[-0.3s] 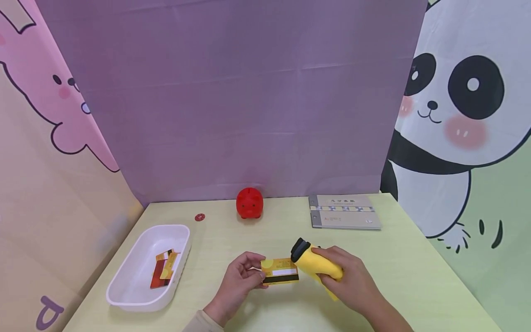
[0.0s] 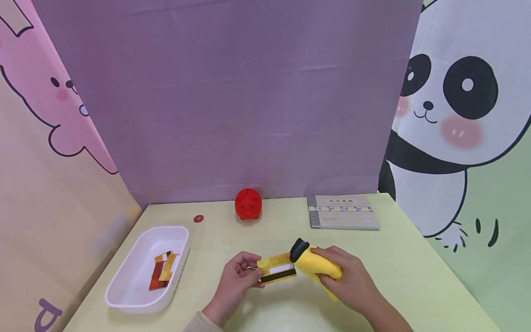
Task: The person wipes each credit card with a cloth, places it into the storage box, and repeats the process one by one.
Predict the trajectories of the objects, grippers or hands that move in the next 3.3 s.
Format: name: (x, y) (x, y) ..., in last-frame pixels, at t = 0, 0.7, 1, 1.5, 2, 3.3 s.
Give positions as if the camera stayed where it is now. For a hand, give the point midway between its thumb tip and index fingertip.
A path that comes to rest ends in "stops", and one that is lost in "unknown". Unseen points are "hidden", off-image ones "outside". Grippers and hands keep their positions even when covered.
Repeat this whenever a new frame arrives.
yellow credit card with black stripe: (276, 268) (255, 253) (237, 247) (198, 236) (164, 239) (162, 259)
yellow cloth with black edge: (315, 264) (325, 261) (333, 260) (356, 255) (373, 254) (389, 260)
left hand: (272, 261) (252, 250) (235, 244) (200, 237) (169, 240) (174, 254)
right hand: (323, 259) (333, 256) (339, 254) (361, 248) (378, 247) (394, 252)

